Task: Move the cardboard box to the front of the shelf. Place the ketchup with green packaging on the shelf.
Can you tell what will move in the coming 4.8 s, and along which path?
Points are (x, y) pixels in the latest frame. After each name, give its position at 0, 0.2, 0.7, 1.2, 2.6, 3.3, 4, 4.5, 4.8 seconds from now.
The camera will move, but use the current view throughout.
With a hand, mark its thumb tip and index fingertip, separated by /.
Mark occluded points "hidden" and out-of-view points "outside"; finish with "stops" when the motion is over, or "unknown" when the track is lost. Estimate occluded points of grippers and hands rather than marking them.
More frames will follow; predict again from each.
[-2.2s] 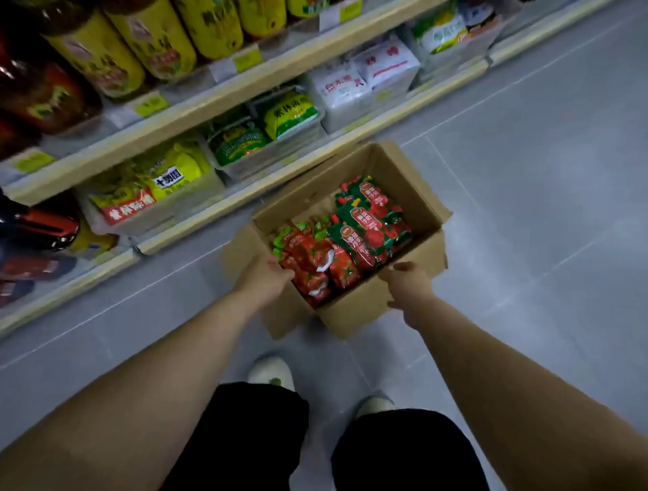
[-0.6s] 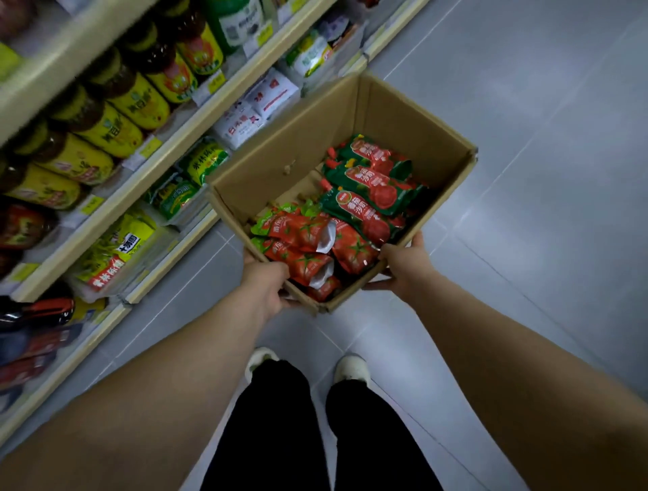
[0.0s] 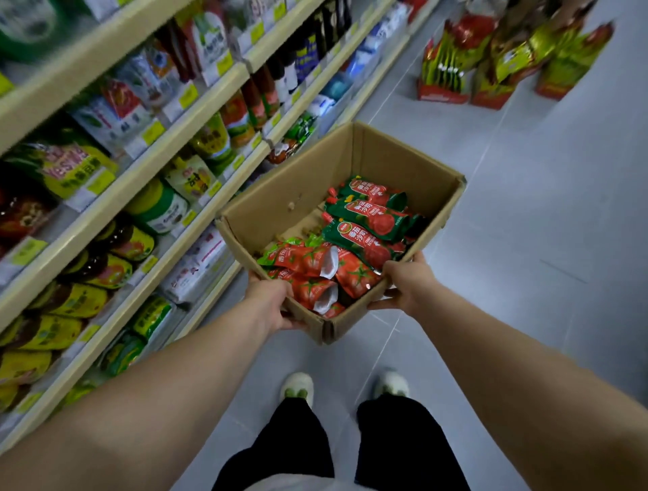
open cardboard box: (340, 229) (374, 197) (415, 126) (411, 93) (366, 169) stops
green ketchup pouch: (372, 216) (372, 216) (372, 216) (372, 216) (372, 216) (372, 216) (373, 152) (393, 73) outside
left hand: (289, 302)/(278, 267) (342, 249)/(327, 226) (405, 155)/(386, 142) (420, 110)/(395, 99) (361, 192)/(347, 190) (379, 152)/(377, 153) (378, 150)/(372, 154) (401, 66)/(392, 71) outside
right hand: (380, 270)/(394, 250) (422, 218)/(431, 203) (468, 131)/(471, 123) (460, 86)/(459, 80) (394, 177)/(396, 178) (393, 135)/(391, 136) (384, 144)/(382, 146) (413, 71)/(404, 76) outside/(441, 2)

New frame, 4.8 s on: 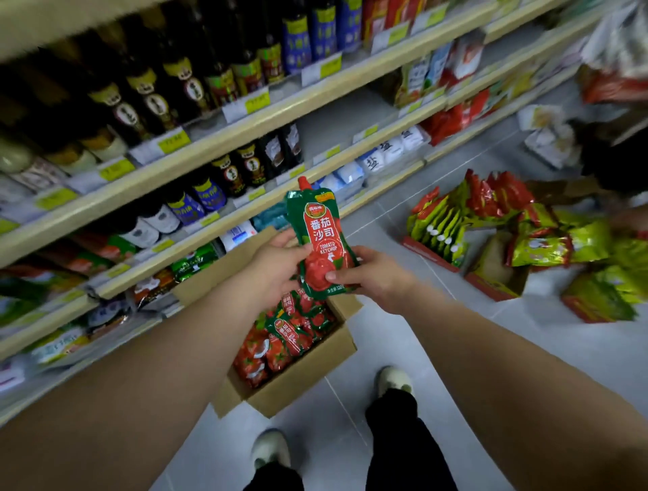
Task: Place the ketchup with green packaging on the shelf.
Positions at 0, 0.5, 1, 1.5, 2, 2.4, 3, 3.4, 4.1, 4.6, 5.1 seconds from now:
green ketchup pouch: (321, 239) (443, 170) (419, 124) (397, 133) (381, 99) (372, 91) (382, 88) (387, 79) stops
left hand: (316, 245)/(303, 228) (445, 182)/(413, 171) (421, 142)/(399, 132) (395, 154)/(380, 135) (378, 116)/(363, 95) (369, 110)/(354, 89) (372, 108)/(363, 99) (375, 95)/(366, 89) (394, 172)/(387, 161) (367, 279)/(358, 271) (296, 326)/(282, 324)
right hand: (324, 281)/(334, 257) (459, 196)/(449, 189) (431, 145)/(425, 141) (406, 157)/(403, 141) (389, 118)/(393, 97) (376, 110)/(383, 89) (386, 108)/(388, 92) (388, 103)/(391, 88) (409, 167)/(405, 154) (392, 264)/(385, 254) (319, 325)/(312, 315)

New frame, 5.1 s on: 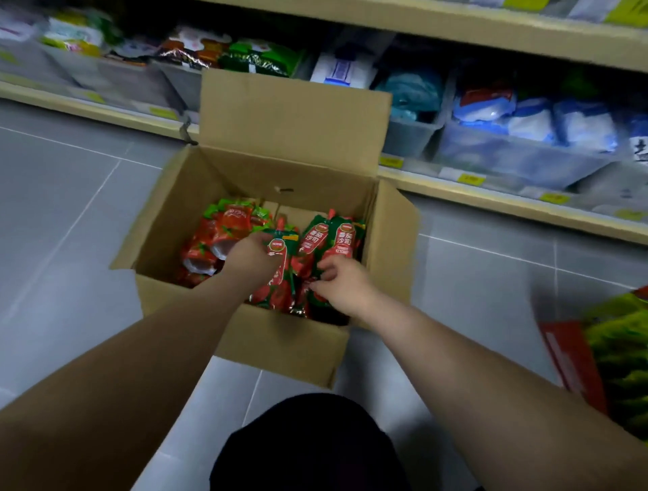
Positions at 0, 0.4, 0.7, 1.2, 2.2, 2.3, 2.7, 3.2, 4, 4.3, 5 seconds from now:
green ketchup pouch: (277, 268) (273, 265) (273, 265) (288, 244) outside outside outside outside outside outside outside
left hand: (280, 253)/(270, 234) (271, 261)/(264, 259) (273, 266)/(262, 262) (286, 246)/(277, 240) outside outside outside outside outside outside (339, 181)/(330, 168)
right hand: (308, 284)/(316, 265) (277, 285)/(287, 278) (278, 284)/(288, 281) (290, 250)/(303, 243) outside outside outside outside outside outside (374, 184)/(372, 170)

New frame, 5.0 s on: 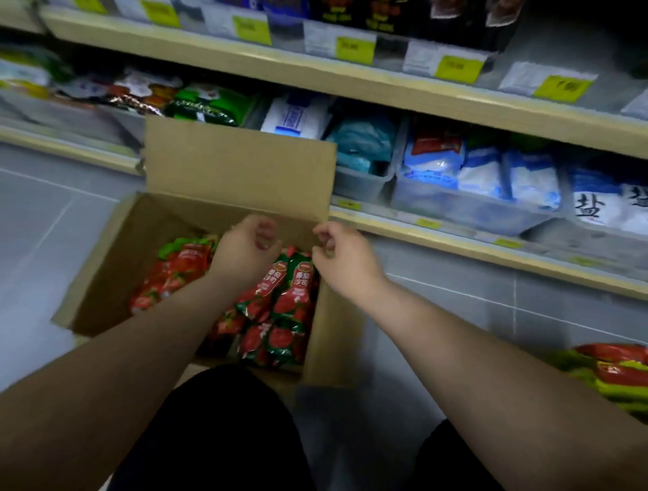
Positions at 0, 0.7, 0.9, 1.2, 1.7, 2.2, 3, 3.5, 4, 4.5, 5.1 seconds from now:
green ketchup pouch: (297, 289) (296, 279) (290, 288) (275, 284) (286, 258) (463, 185) outside outside outside outside outside
left hand: (280, 241)/(273, 226) (253, 282)/(248, 271) (257, 278)/(254, 268) (264, 264)/(256, 261) (291, 238)/(287, 231) (489, 184)/(468, 159) outside outside outside outside outside
right hand: (313, 249)/(313, 231) (270, 300)/(307, 289) (261, 300)/(297, 295) (268, 297)/(288, 282) (279, 287)/(297, 265) (445, 235)/(453, 204) outside outside outside outside outside

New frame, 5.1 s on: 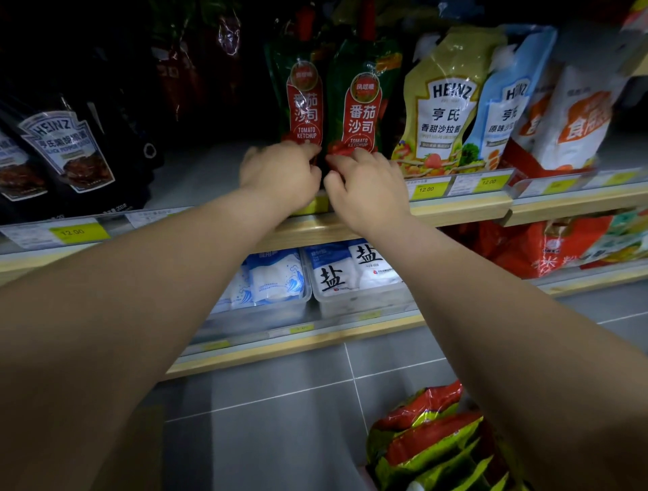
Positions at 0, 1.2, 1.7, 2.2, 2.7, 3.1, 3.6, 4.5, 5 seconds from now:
green ketchup pouch: outside outside outside outside outside outside outside (303, 107) (315, 122)
left hand: (313, 162)/(316, 140) (171, 336)/(178, 312) outside outside outside outside outside (288, 175)/(266, 117) (305, 169)/(285, 128)
right hand: (333, 167)/(329, 151) (209, 332)/(214, 306) outside outside outside outside outside (313, 176)/(332, 129) (331, 162)/(341, 137)

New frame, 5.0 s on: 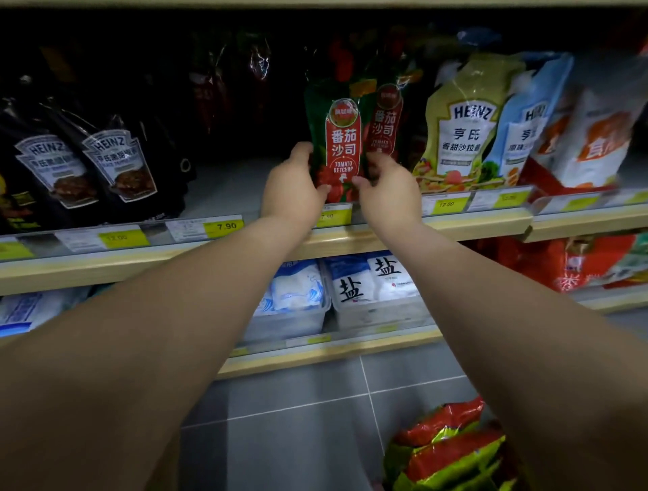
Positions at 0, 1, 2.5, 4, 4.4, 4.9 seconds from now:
green ketchup pouch: (342, 140) (317, 127) (319, 163) stops
left hand: (330, 183)/(312, 146) (317, 182)/(325, 166) (96, 399)/(109, 368) outside outside outside
right hand: (355, 177)/(364, 154) (339, 184)/(334, 169) (139, 398)/(142, 370) outside outside outside/(35, 488)

